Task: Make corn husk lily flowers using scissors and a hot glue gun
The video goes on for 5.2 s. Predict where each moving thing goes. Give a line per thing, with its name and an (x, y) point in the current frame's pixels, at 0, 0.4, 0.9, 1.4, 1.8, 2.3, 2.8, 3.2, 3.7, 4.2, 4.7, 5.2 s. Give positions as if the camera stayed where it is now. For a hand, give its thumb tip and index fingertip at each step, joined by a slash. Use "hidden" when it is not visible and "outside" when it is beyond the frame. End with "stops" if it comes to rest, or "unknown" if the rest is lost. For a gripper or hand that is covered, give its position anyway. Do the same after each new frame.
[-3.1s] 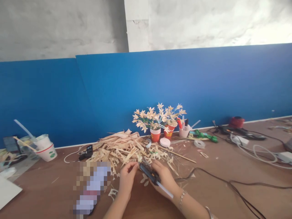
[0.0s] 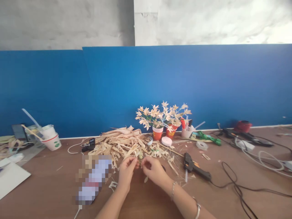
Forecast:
corn husk petal: (146, 179) (146, 179) (146, 179) (146, 179) (146, 179) (146, 179) (146, 179) (146, 179) (145, 179) (143, 165) (143, 161) (143, 161)
left hand: (138, 158)/(138, 159) (142, 162)/(142, 164) (141, 163)/(142, 164) (140, 163)/(142, 164) (140, 164)/(142, 165) (139, 164)/(142, 166) (139, 165)/(143, 166) (137, 160)/(138, 162) (138, 159)/(138, 161) (140, 161)/(140, 162) (142, 162)/(142, 164) (143, 163)/(143, 165)
right hand: (145, 167)/(142, 168) (145, 160)/(145, 161) (146, 161)/(144, 162) (147, 161)/(144, 161) (146, 162)/(143, 162) (146, 162)/(144, 161) (146, 162)/(144, 159) (150, 162)/(147, 163) (151, 178)/(144, 179) (147, 166)/(145, 166) (146, 161)/(145, 162) (147, 162)/(145, 162)

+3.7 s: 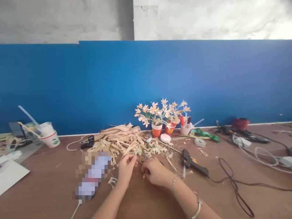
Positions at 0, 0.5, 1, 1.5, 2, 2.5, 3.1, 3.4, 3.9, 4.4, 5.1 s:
corn husk petal: (144, 175) (142, 161) (142, 158) (142, 158) (142, 157) (142, 157) (142, 157) (142, 157) (143, 156) hidden hidden
left hand: (137, 156)/(137, 157) (139, 157)/(139, 158) (141, 159)/(141, 161) (142, 160)/(142, 161) (143, 160)/(142, 162) (142, 159)/(142, 162) (142, 160)/(141, 162) (142, 160)/(142, 162) (140, 160)/(141, 161) (139, 161)/(141, 162) (138, 160)/(137, 155)
right hand: (150, 174)/(143, 175) (146, 162)/(144, 163) (145, 158)/(144, 158) (146, 158)/(144, 159) (146, 159)/(144, 159) (146, 159)/(144, 160) (146, 159)/(144, 161) (146, 159)/(144, 160) (147, 152)/(147, 156) (144, 157)/(147, 161) (144, 158)/(146, 161)

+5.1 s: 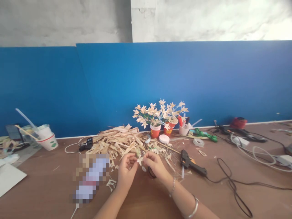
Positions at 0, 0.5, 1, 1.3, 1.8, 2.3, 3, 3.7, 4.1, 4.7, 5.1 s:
left hand: (137, 162)/(136, 156) (136, 161)/(138, 160) (138, 162)/(138, 161) (139, 162)/(138, 162) (140, 162)/(139, 163) (141, 163)/(139, 163) (140, 160)/(139, 163) (139, 161)/(138, 163) (137, 163)/(139, 161) (136, 162)/(138, 162) (136, 162)/(137, 163)
right hand: (143, 159)/(145, 162) (143, 160)/(145, 163) (142, 161)/(144, 163) (143, 160)/(144, 162) (143, 161)/(144, 162) (143, 160)/(144, 162) (145, 156)/(145, 162) (145, 160)/(144, 163) (141, 164)/(143, 169) (141, 163)/(142, 169) (140, 164)/(140, 168)

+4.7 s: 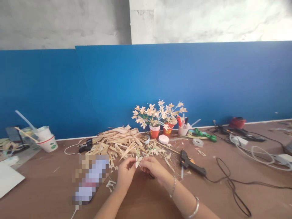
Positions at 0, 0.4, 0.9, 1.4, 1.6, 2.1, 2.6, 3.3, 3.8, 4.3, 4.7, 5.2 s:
right hand: (140, 164)/(141, 169) (139, 164)/(140, 168) (138, 167)/(139, 171) (139, 166)/(140, 169) (139, 165)/(139, 169) (142, 165)/(138, 164) (142, 164)/(141, 166) (142, 164)/(141, 164) (142, 164)/(140, 165) (142, 165)/(138, 166) (146, 165)/(143, 164) (143, 169)/(140, 171)

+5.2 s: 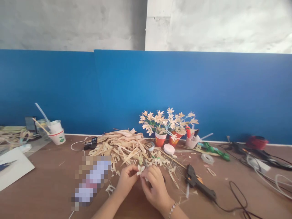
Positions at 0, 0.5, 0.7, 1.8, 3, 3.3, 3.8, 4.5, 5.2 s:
left hand: (142, 174)/(140, 174) (144, 175)/(141, 175) (143, 175)/(141, 176) (144, 176)/(143, 178) (144, 174)/(141, 181) (144, 175)/(140, 181) (143, 173)/(143, 176) (142, 170)/(141, 171) (145, 175)/(145, 177)
right hand: (145, 178)/(141, 180) (146, 179)/(141, 179) (146, 180)/(140, 180) (148, 172)/(148, 178) (147, 172)/(148, 177) (147, 172)/(148, 178) (148, 168)/(148, 174) (146, 168)/(147, 177) (146, 168)/(148, 175)

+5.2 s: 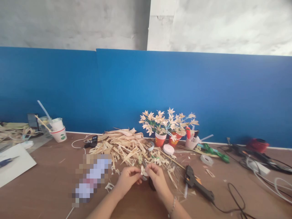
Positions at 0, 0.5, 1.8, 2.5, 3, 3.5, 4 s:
black hot glue gun: (192, 179) (192, 179) (192, 179) (192, 179) (191, 178) (193, 168) (149, 180)
corn husk lily flower: (144, 172) (144, 173) (141, 171) (142, 167) (140, 163) stops
left hand: (144, 174)/(143, 176) (145, 175)/(143, 178) (143, 174)/(142, 176) (141, 170)/(139, 172) (139, 169)/(138, 167) (138, 167)/(138, 166) (139, 167)/(138, 168)
right hand: (145, 167)/(147, 174) (145, 167)/(147, 174) (143, 169)/(144, 174) (157, 159)/(156, 161) (200, 188)/(196, 180) (189, 171)/(188, 169) (152, 183)/(150, 182)

